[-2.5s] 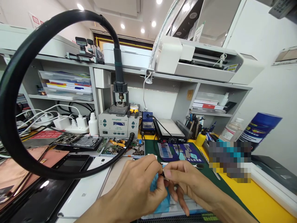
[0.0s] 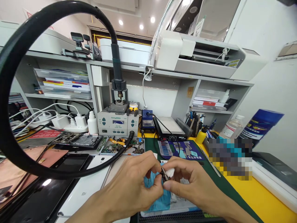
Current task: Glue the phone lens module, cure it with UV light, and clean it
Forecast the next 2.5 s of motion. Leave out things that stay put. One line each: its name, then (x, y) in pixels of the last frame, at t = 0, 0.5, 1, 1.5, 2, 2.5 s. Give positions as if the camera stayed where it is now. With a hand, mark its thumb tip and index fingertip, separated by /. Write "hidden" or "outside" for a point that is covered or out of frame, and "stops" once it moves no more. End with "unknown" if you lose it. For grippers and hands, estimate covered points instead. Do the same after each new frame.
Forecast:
small phone camera lens module: (164, 175) (169, 178) (174, 181) (172, 179) (167, 172) (154, 158)
small white cleaning wipe: (170, 172) (173, 175) hidden hidden hidden (187, 141)
left hand: (156, 176)/(158, 178) (159, 182)/(164, 180) (165, 188)/(176, 175) (162, 186)/(173, 179) (163, 178)/(168, 171) (158, 160)/(152, 153)
right hand: (163, 188)/(159, 173) (174, 188)/(163, 176) (182, 186)/(167, 179) (179, 181)/(171, 183) (172, 172)/(169, 177) (183, 140)/(182, 136)

